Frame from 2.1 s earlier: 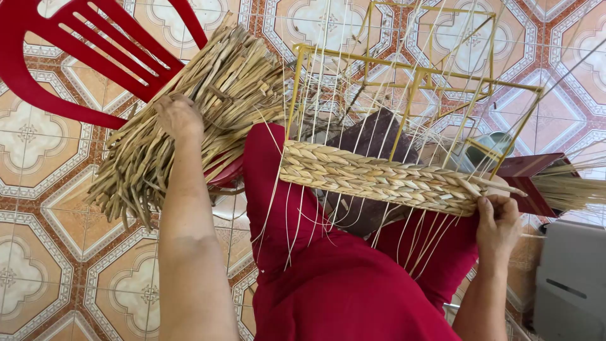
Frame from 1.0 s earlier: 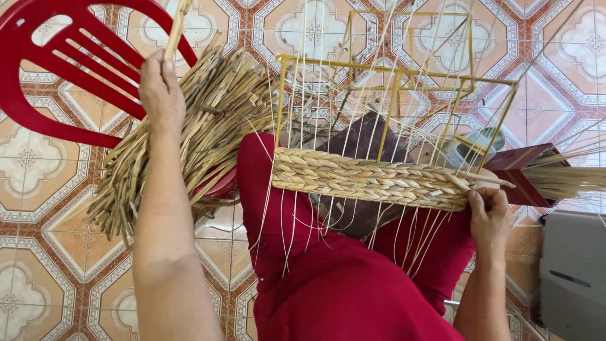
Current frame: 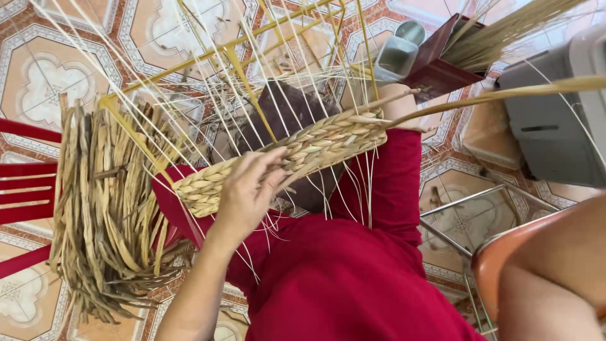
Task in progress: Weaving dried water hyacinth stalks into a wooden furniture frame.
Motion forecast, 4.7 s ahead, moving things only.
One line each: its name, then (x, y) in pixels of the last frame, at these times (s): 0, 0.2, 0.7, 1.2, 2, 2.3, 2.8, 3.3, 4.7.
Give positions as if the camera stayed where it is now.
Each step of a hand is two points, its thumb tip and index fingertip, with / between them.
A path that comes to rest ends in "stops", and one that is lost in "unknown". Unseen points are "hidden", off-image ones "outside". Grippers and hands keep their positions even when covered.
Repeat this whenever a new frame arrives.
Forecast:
long dried water hyacinth stalk: (473, 99) (500, 131) (475, 116) (481, 108) (421, 84) (384, 52) (411, 136) (412, 137) (356, 24)
left hand: (289, 175)/(286, 151) (304, 152)/(307, 141) (361, 105)/(356, 100) (355, 122)/(349, 120) (368, 114)/(369, 109) (356, 105)/(355, 105) (359, 102)/(366, 94) (347, 101)/(349, 96) (369, 94)/(363, 93)
right hand: (507, 75)/(492, 71) (465, 99)/(463, 87) (380, 106)/(380, 95) (357, 112)/(357, 97) (390, 85)/(397, 81) (366, 92)/(368, 89) (389, 89)/(393, 72) (408, 89)/(415, 88) (372, 78)/(381, 71)

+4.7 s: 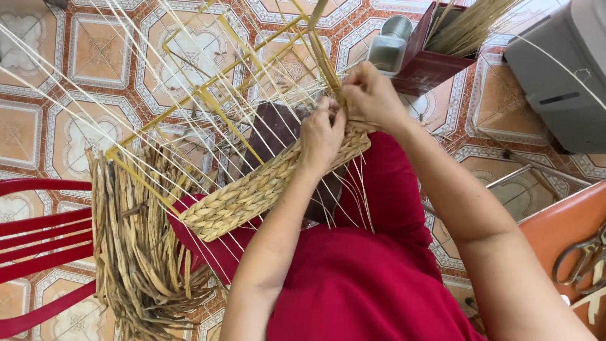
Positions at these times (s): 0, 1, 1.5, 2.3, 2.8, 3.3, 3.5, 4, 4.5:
long dried water hyacinth stalk: (317, 45) (332, 49) (331, 38) (271, 56) (292, 85) (440, 63) (425, 66) (448, 66) (455, 122)
left hand: (343, 107)/(337, 107) (334, 113)/(338, 112) (340, 114)/(338, 110) (339, 114)/(338, 109) (338, 111)/(336, 106) (344, 116)/(333, 89) (341, 115)/(323, 84) (343, 118)/(342, 105) (335, 145)/(338, 134)
right hand: (346, 90)/(353, 82) (351, 108)/(345, 112) (355, 95)/(347, 89) (348, 97)/(347, 93) (379, 90)/(376, 85) (487, 26)/(491, 12) (448, 32)/(438, 23) (380, 94)/(389, 87) (511, 124)/(520, 120)

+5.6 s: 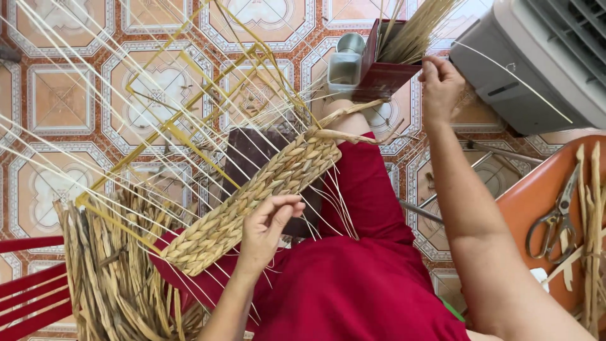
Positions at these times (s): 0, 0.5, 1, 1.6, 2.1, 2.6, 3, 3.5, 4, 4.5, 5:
thin pale reed strand: hidden (438, 40) (474, 33) (503, 73) (372, 182) (325, 216) (300, 198) (290, 163) (279, 164) (275, 169) (271, 170)
left hand: (289, 207)/(297, 197) (291, 206)/(298, 198) (308, 195)/(316, 189) (360, 177)/(371, 158) (214, 141)/(216, 125) (279, 168)/(285, 155) (260, 170)/(265, 147) (264, 197)/(261, 189) (261, 203)/(252, 194) (246, 208)/(232, 209) (244, 212)/(229, 215)
right hand: (426, 60)/(423, 57) (420, 50)/(422, 49) (529, 5)/(522, 4) outside/(603, 98) (540, 98)/(541, 100) (276, 154)/(274, 153) (294, 128)/(292, 124) (263, 192)/(259, 185) (262, 190)/(259, 190) (259, 195)/(258, 195) (256, 200)/(257, 200)

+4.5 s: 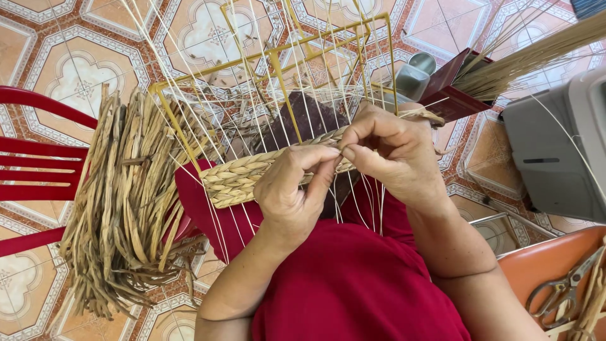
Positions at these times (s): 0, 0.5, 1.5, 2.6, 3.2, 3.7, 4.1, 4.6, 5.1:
thin pale reed strand: (383, 128) (379, 128) (385, 126) (375, 156) (345, 194) (335, 143) (305, 120) (266, 118) (317, 209)
left hand: (337, 155)/(331, 149) (333, 159)/(324, 154) (324, 158)/(316, 156) (330, 149)/(315, 139) (327, 138)/(324, 109) (333, 149)/(337, 135) (300, 138)/(306, 134) (249, 112)/(248, 105) (219, 138)/(227, 123)
right hand: (349, 149)/(350, 149) (344, 154)/(347, 153) (338, 142)/(335, 143) (333, 111)/(333, 112) (344, 69)/(339, 72) outside/(393, 23) outside (417, 161)/(399, 166) (374, 150)/(357, 141)

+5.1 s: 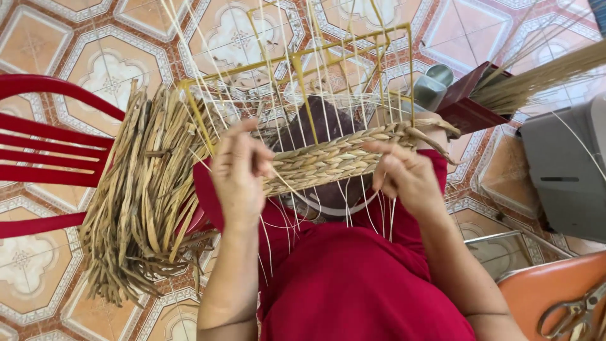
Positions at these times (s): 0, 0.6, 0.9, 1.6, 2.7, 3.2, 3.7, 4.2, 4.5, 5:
yellow frame with woven hyacinth panel: (316, 142) (316, 142) (316, 142) (316, 142) (307, 139) stops
long dried water hyacinth stalk: (440, 123) (440, 123) (440, 123) (440, 123) hidden (447, 102) (479, 69) (458, 66) (492, 82) (494, 89)
thin pale reed strand: (327, 210) (334, 246) (334, 245) (424, 140) hidden hidden hidden hidden hidden hidden
short dried water hyacinth stalk: (431, 141) (431, 141) (431, 141) (431, 141) (431, 141) (431, 141) (425, 134) (457, 101) hidden hidden
left hand: (237, 135)/(246, 121) (309, 151)/(316, 139) (312, 148)/(319, 148) (331, 115)/(332, 98) (407, 116)/(435, 93) (416, 125)/(426, 82) (421, 104)/(415, 103) (411, 107)/(402, 109) (389, 109)/(393, 100) (398, 100)/(386, 98)
right hand: (386, 156)/(369, 146) (330, 188)/(318, 180) (328, 189)/(318, 178) (501, 138)/(497, 142) (412, 116)/(417, 115) (430, 108)/(435, 100) (414, 128)/(413, 132) (408, 117)/(407, 110) (408, 117)/(404, 109) (409, 126)/(404, 104)

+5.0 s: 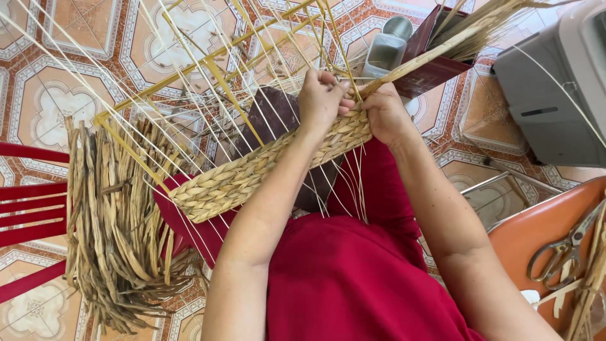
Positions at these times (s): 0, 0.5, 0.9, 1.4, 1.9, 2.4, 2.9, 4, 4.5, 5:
long dried water hyacinth stalk: (440, 49) (320, 55) (210, 87) (196, 95) (221, 54) (289, 24) (234, 79) (211, 160) stops
short dried water hyacinth stalk: hidden hidden hidden (317, 147) (317, 147) (317, 147) (317, 147) hidden hidden (321, 61)
left hand: (346, 80)/(333, 80) (342, 105)/(328, 90) (328, 117)/(320, 103) (291, 120)/(306, 106) (330, 90)/(331, 100) (326, 69)/(339, 85) (324, 108)/(311, 81) (327, 114)/(329, 100) (319, 105)/(320, 86) (318, 89)/(315, 71)
right hand: (364, 105)/(354, 83) (346, 100)/(335, 85) (350, 100)/(341, 87) (347, 91)/(346, 86) (350, 90)/(351, 81) (354, 84)/(354, 82) (344, 93)/(345, 88) (346, 94)/(341, 85) (334, 96)/(337, 92) (337, 96)/(338, 92)

